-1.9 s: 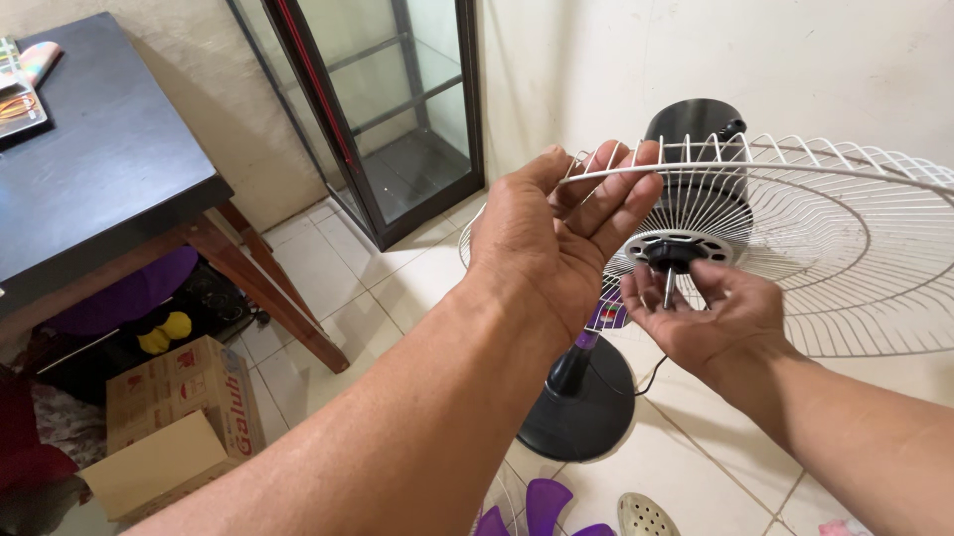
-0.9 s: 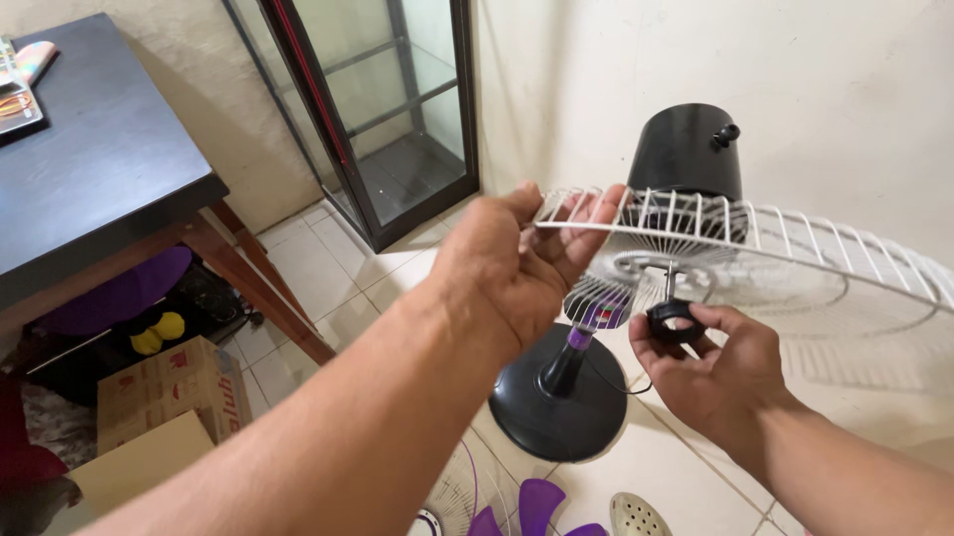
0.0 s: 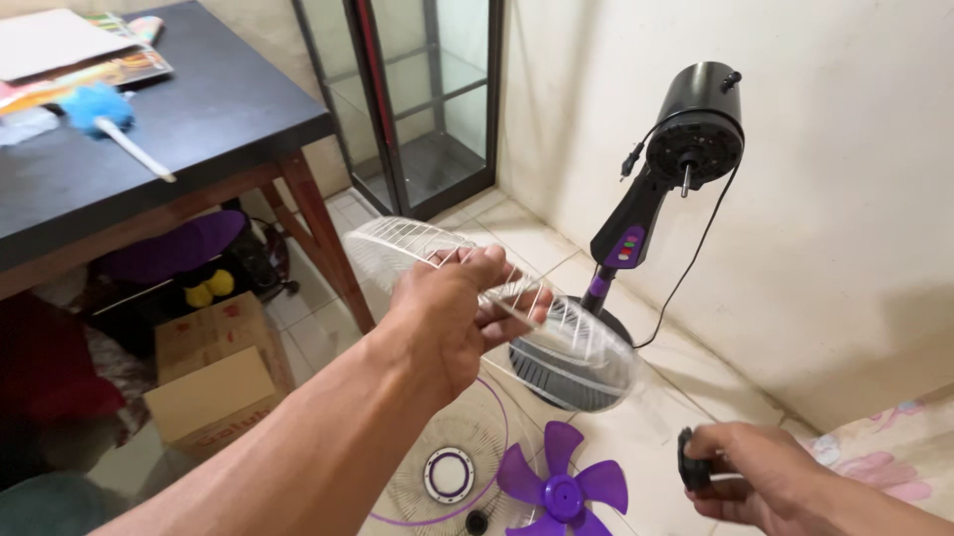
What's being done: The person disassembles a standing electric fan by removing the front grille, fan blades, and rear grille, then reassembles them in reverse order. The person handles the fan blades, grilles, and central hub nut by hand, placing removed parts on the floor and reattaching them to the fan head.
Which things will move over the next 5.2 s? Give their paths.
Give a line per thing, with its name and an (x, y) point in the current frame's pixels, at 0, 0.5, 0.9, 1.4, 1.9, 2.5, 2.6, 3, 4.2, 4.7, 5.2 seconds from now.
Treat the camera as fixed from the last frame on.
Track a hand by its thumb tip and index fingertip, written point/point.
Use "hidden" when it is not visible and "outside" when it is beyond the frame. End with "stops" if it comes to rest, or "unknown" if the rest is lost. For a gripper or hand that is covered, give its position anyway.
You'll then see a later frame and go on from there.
white wire rear fan grille: (492, 305) (491, 522) (520, 520) (466, 461) (462, 459) (484, 478) stops
black grille lock nut: (693, 460) (596, 332) (651, 519) (540, 446) (503, 445) (532, 476) stops
small black oscillation knob: (732, 80) (732, 80) (732, 80) (732, 80) (732, 80) (732, 80) (732, 80) (732, 80) (732, 80) (697, 47) (683, 46)
left hand: (496, 251)/(497, 262) (455, 527)/(463, 519) outside (385, 502)/(389, 503) (411, 485)/(416, 483) (442, 477)/(434, 474) (449, 475)/(442, 471) (539, 393)/(522, 395) (769, 68)/(684, 108) (747, 59)/(678, 97) (734, 71)/(666, 104)
right hand: (696, 447)/(695, 452) (601, 337)/(598, 294) (683, 417)/(701, 378) (568, 435)/(558, 443) (514, 438)/(516, 434) (543, 469)/(559, 462) (557, 461)/(567, 456) (711, 376)/(699, 373) (824, 20)/(818, 32) (723, 40)/(714, 24) (703, 39)/(701, 36)

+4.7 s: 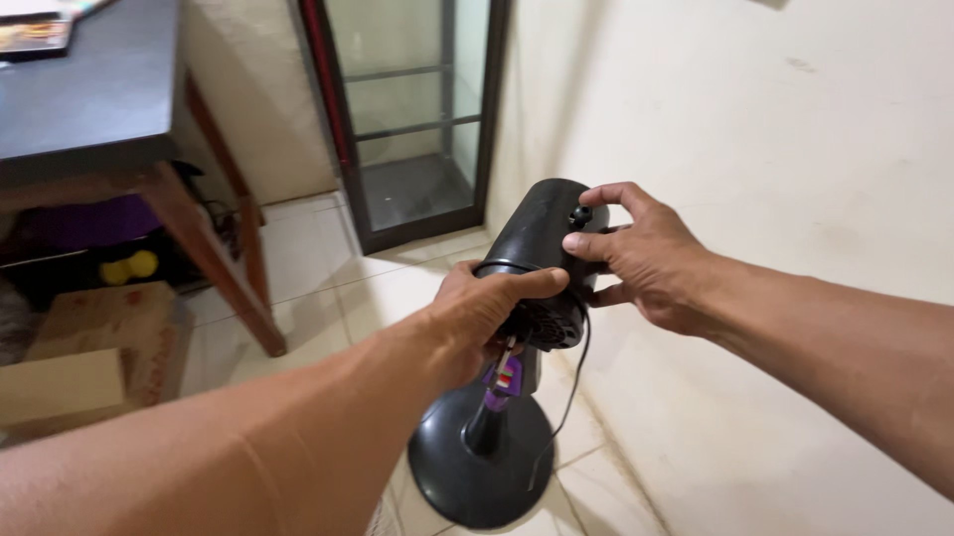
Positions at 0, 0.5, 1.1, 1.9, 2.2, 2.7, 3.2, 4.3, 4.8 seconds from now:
small black oscillation knob: (580, 216) (564, 213) (594, 185) outside outside outside outside stops
left hand: (567, 275)/(524, 279) (562, 280)/(508, 283) (531, 282)/(496, 296) outside/(188, 515) outside outside outside unknown
right hand: (564, 235)/(580, 205) (556, 223)/(566, 213) (595, 148)/(606, 165) outside outside outside outside unknown

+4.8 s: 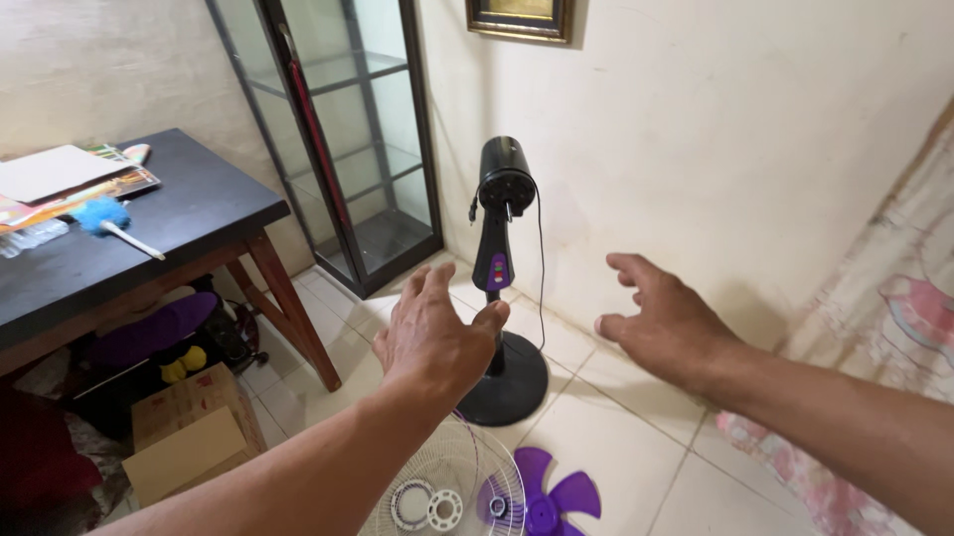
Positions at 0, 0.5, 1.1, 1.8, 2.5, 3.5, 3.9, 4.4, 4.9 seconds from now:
white wire rear fan grille: (444, 503) (444, 503) (444, 503) (444, 503) (444, 503) (453, 482) (438, 491) (433, 425) (417, 425)
black grille lock nut: (499, 506) (499, 506) (499, 506) (499, 506) (499, 506) (503, 493) (504, 449) (571, 375) (626, 356)
small black oscillation knob: outside outside outside outside outside outside (460, 521) hidden hidden
left hand: (505, 308)/(445, 264) (467, 404)/(402, 313) (445, 421)/(385, 339) (463, 391)/(422, 345) (460, 476)/(435, 471) outside outside (345, 435)/(345, 436) (377, 405)/(336, 390)
right hand: (594, 323)/(615, 259) (581, 418)/(601, 314) (587, 441)/(614, 334) (586, 386)/(585, 342) (526, 453)/(520, 432) (512, 500)/(496, 481) (502, 457)/(499, 443) (561, 374)/(560, 377) (620, 347)/(613, 357)

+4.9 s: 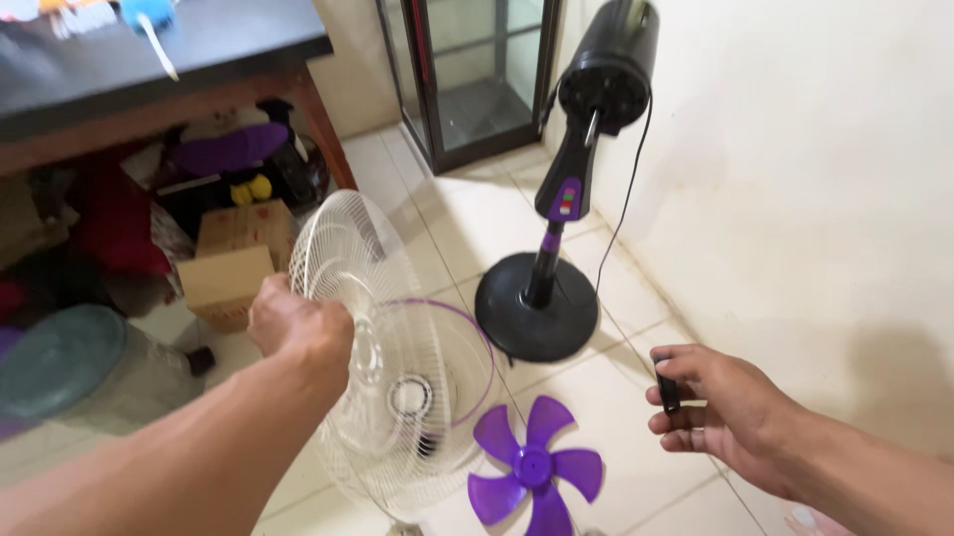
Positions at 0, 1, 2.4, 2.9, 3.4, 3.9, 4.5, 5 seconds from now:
white wire rear fan grille: (368, 354) (545, 124) (625, 99) (649, 73) (651, 68) (647, 61) (656, 53) (654, 52)
black grille lock nut: (666, 384) (570, 136) (640, 99) (645, 136) (638, 136) (641, 137) (643, 132) (650, 74)
left hand: (323, 318)/(286, 282) outside outside outside outside outside outside outside
right hand: (668, 360)/(654, 365) (575, 124)/(573, 154) (680, 94)/(652, 111) (655, 131)/(664, 146) (643, 134)/(664, 146) (644, 134)/(666, 150) (635, 136)/(666, 155) (632, 85)/(671, 104)

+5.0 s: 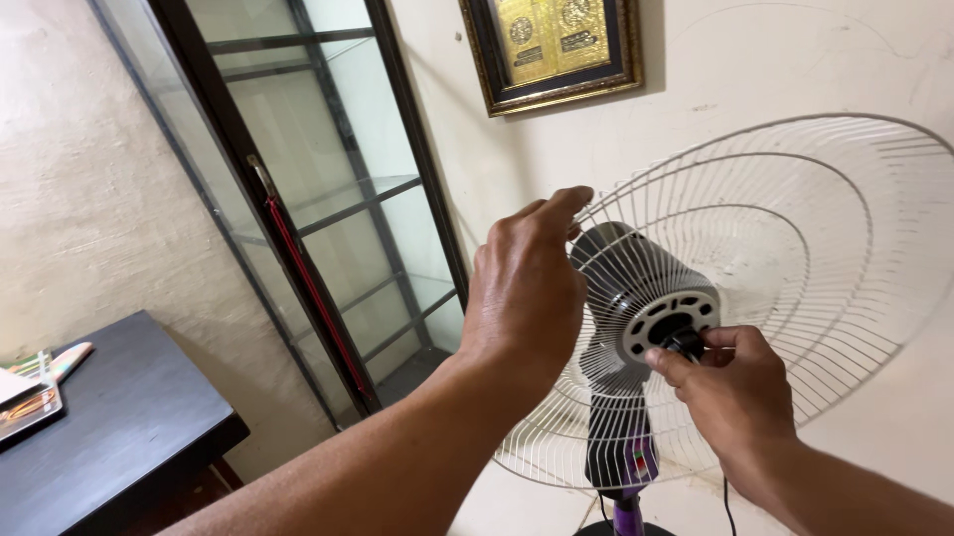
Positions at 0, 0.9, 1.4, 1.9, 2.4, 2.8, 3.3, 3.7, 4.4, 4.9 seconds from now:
white wire rear fan grille: (672, 323) (655, 325) (651, 326) (654, 329) (660, 332) (657, 332) (659, 330) (659, 330) (652, 323) (652, 327)
black grille lock nut: (683, 347) (663, 339) (657, 342) (661, 345) (668, 347) (659, 353) (660, 345) stops
left hand: (541, 268)/(588, 190) (535, 263)/(578, 200) (538, 259)/(587, 203) (539, 257)/(585, 206) (537, 262)/(575, 206) (545, 262)/(580, 202) (536, 263)/(570, 198) (535, 268)/(571, 203) (540, 242)/(572, 200) (543, 246)/(574, 202)
right hand: (651, 356)/(700, 352) (670, 334)/(659, 363) (669, 335)/(668, 353) (640, 361)/(690, 345) (658, 355)/(692, 357) (684, 345)/(669, 366) (649, 353)/(683, 353) (691, 343)/(656, 357) (687, 335)/(659, 366) (686, 331)/(642, 383)

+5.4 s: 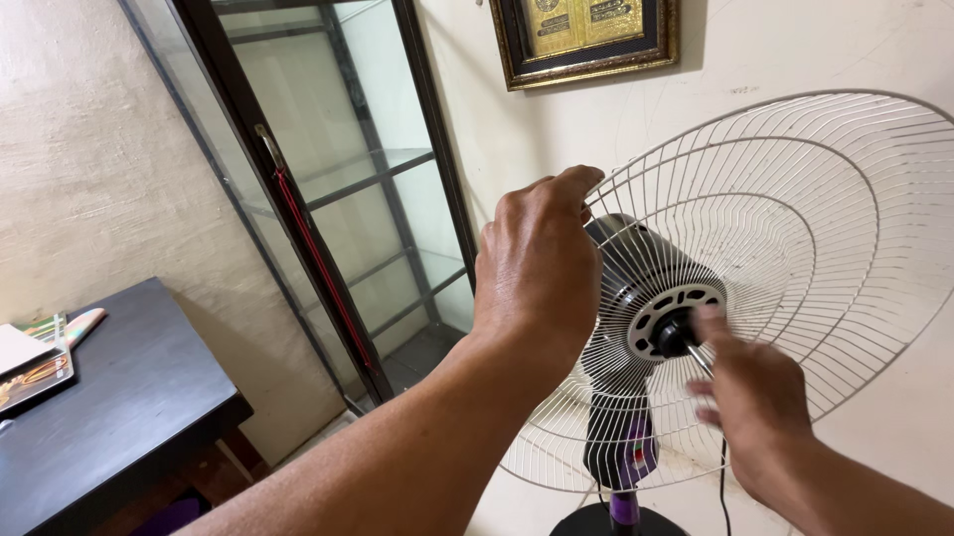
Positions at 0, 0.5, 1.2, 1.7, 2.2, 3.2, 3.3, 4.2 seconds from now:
white wire rear fan grille: (677, 319) (675, 316) (674, 321) (664, 334) (645, 358) (618, 358) stops
black grille lock nut: (675, 333) (678, 329) (674, 333) (665, 348) (643, 369) (622, 370) stops
left hand: (553, 230)/(595, 174) (548, 235)/(596, 178) (546, 248)/(593, 184) (529, 286)/(582, 218) (495, 335)/(543, 272) (529, 443)/(427, 325) outside/(386, 430) outside
right hand: (707, 309)/(710, 356) (712, 328)/(684, 345) (686, 323)/(702, 337) (692, 352)/(669, 362) (661, 363)/(649, 372) (719, 433)/(723, 463) (745, 488)/(724, 492) outside

